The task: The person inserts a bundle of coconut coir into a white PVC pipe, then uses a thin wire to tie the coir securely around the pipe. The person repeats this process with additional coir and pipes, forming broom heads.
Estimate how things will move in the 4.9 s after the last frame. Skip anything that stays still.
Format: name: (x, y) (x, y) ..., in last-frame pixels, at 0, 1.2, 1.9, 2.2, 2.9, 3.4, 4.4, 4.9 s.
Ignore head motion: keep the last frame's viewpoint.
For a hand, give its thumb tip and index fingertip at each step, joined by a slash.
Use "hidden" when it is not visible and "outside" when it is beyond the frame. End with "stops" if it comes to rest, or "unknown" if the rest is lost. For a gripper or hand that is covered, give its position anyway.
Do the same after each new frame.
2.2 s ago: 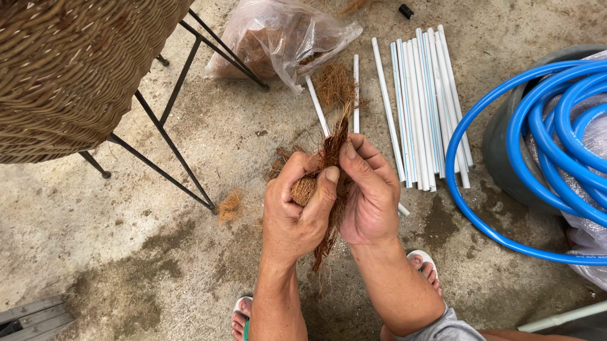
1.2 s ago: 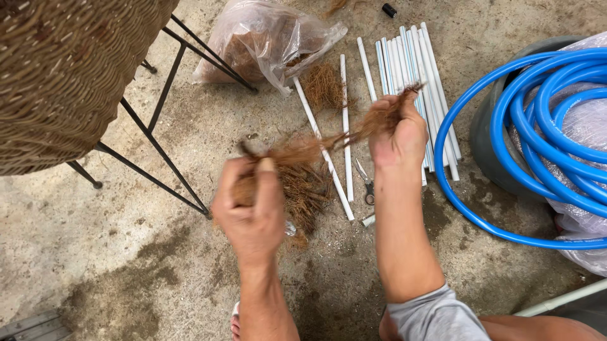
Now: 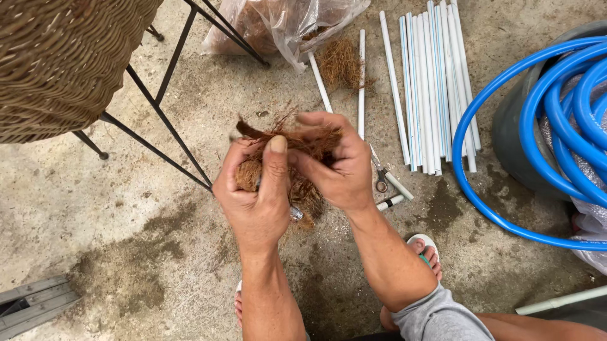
white pipe with coir-wrapped end: (249, 176) (237, 171) (204, 175) (215, 172) (249, 172) (268, 176) (269, 169) (267, 165)
bundle of brown coconut coir: (299, 141) (292, 147) (218, 133) (223, 133) (361, 129) (362, 133) (329, 131) (384, 117)
left hand: (274, 146)/(280, 145) (258, 137)/(265, 146) (220, 139)/(226, 141) (233, 137)/(238, 141) (276, 138)/(276, 146) (304, 146)/(299, 143) (302, 143)/(300, 136) (302, 147)/(297, 136)
right hand: (298, 161)/(303, 129) (322, 163)/(320, 154) (348, 132)/(344, 133) (334, 139)/(337, 131) (375, 128)/(367, 110) (389, 129)/(372, 112) (353, 128)/(346, 109) (374, 116)/(375, 95)

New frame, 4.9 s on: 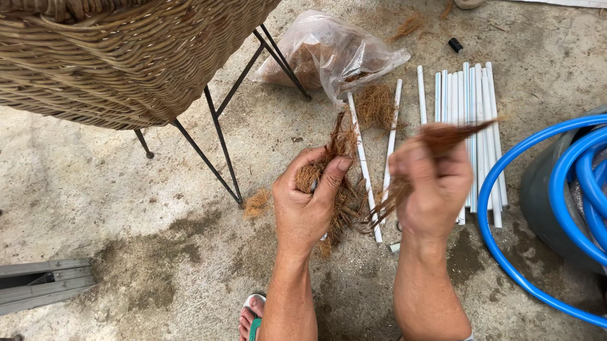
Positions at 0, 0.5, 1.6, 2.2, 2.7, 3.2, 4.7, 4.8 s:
bundle of brown coconut coir: (422, 150) (390, 148) (373, 160) (351, 170) stops
left hand: (343, 167)/(339, 156) (352, 169)/(343, 157) (335, 157)/(332, 154) (347, 164)/(346, 156) (340, 163)/(343, 157) stops
right hand: (413, 147)/(416, 130) (379, 146)/(384, 136) (376, 156)/(373, 133) (359, 169)/(364, 149) (356, 177)/(361, 159) (362, 168)/(358, 151) (365, 164)/(362, 152) (363, 165)/(364, 153)

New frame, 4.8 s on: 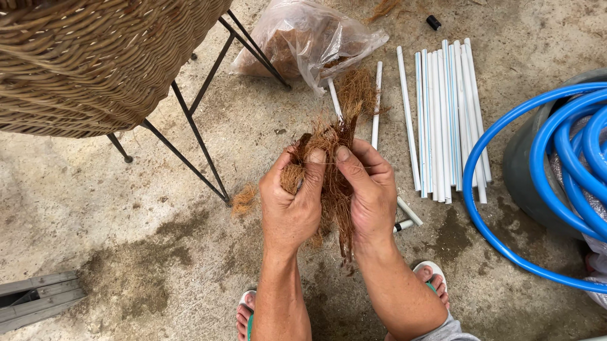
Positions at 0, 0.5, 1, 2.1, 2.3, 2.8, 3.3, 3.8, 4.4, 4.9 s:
white pipe with coir-wrapped end: (292, 178) (289, 179) (292, 173) (284, 179) (284, 180) (287, 178) (299, 175) (225, 173) (253, 173) (294, 180)
bundle of brown coconut coir: (331, 166) (328, 157) (328, 153) (321, 148) (319, 147) (324, 148) (333, 148) (234, 142) (260, 138) (309, 142)
left hand: (320, 156)/(324, 151) (327, 160)/(326, 153) (320, 159)/(320, 155) (314, 157)/(316, 158) (324, 161)/(320, 152) (321, 157)/(319, 158) (328, 153)/(324, 142) (242, 147)/(248, 154) (276, 149)/(281, 163) (324, 160)/(318, 145)
right hand: (344, 156)/(344, 144) (339, 165)/(340, 150) (345, 159)/(345, 149) (335, 159)/(336, 143) (341, 157)/(343, 140) (338, 159)/(337, 146) (350, 149)/(341, 136) (418, 124)/(405, 126) (357, 142)/(355, 118) (322, 154)/(318, 140)

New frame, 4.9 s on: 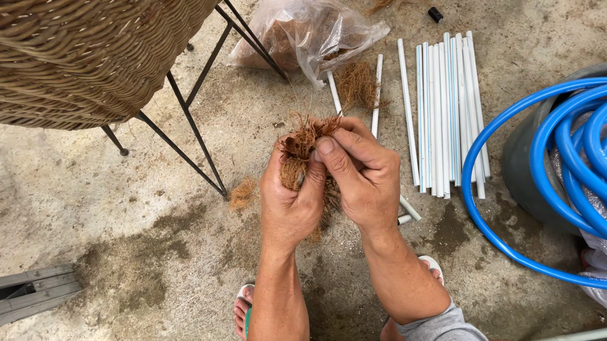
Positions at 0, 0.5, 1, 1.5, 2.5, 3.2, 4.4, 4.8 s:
white pipe with coir-wrapped end: (293, 174) (309, 178) (318, 171) (294, 159) (279, 159) (293, 158) (286, 160) (266, 160)
bundle of brown coconut coir: (308, 135) (309, 139) (341, 104) (324, 107) (391, 85) (426, 69) (390, 99) (555, 24)
left hand: (324, 154)/(318, 139) (342, 168)/(288, 103) (366, 173)/(291, 100) (323, 139)/(315, 123) (303, 136)/(303, 131) (319, 137)/(322, 131) (314, 137)/(315, 137) (289, 135)/(292, 135)
right hand: (322, 148)/(317, 133) (317, 164)/(308, 140) (347, 131)/(344, 103) (328, 108)/(315, 103) (419, 49)/(411, 49) (404, 90)/(404, 72) (400, 89)/(386, 90) outside

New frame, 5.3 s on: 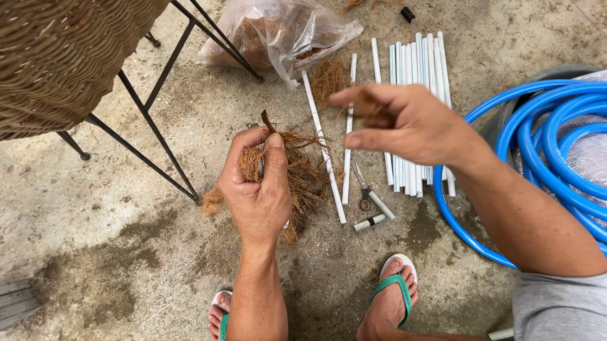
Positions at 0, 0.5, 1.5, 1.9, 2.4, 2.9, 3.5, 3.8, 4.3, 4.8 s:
white pipe with coir-wrapped end: (251, 165) (255, 163) (257, 164) (226, 159) (255, 157) (283, 162) (288, 162) (289, 161) (307, 164) (317, 181)
bundle of brown coconut coir: (375, 109) (340, 139) (326, 156) (345, 199) (374, 110) (320, 113) (310, 117) (323, 105) (337, 136) (344, 157)
left hand: (278, 139)/(277, 135) (281, 139)/(279, 133) (281, 139)/(279, 134) (245, 131)/(247, 130) (280, 135)/(280, 131) (310, 141)/(305, 134) (315, 142)/(306, 137) (318, 143)/(312, 135) (330, 155)/(319, 148) (343, 177)/(336, 162)
right hand: (354, 132)/(343, 102) (329, 158)/(323, 155) (314, 179)/(311, 174) (344, 209)/(352, 210) (361, 138)/(352, 91) (333, 136)/(322, 106) (322, 146)/(312, 114) (337, 133)/(326, 97) (315, 169)/(315, 129) (317, 178)/(321, 155)

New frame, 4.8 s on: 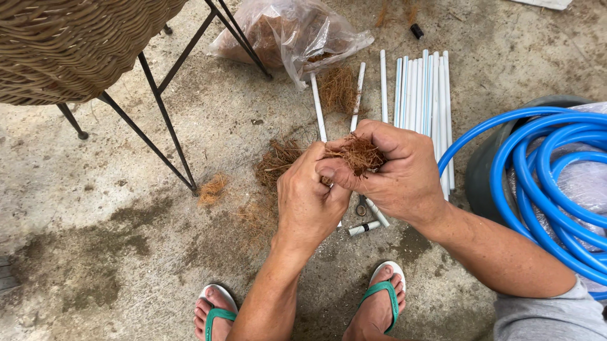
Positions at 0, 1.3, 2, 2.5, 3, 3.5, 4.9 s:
white pipe with coir-wrapped end: (325, 178) (357, 161) stops
bundle of brown coconut coir: (358, 154) (411, 110) (347, 150) (343, 152) (348, 152) (355, 146) (362, 139)
left hand: (350, 176)/(346, 160) (369, 182)/(366, 143) (375, 177)/(317, 113) (377, 175)/(311, 111) (377, 176)/(306, 110) (376, 176)/(312, 113) (371, 174)/(306, 115)
right hand: (330, 173)/(334, 152) (426, 123)/(424, 75) (373, 165)/(373, 137) (374, 170)/(369, 140) (381, 160)/(378, 133) (383, 157)/(385, 130) (386, 159)/(388, 135)

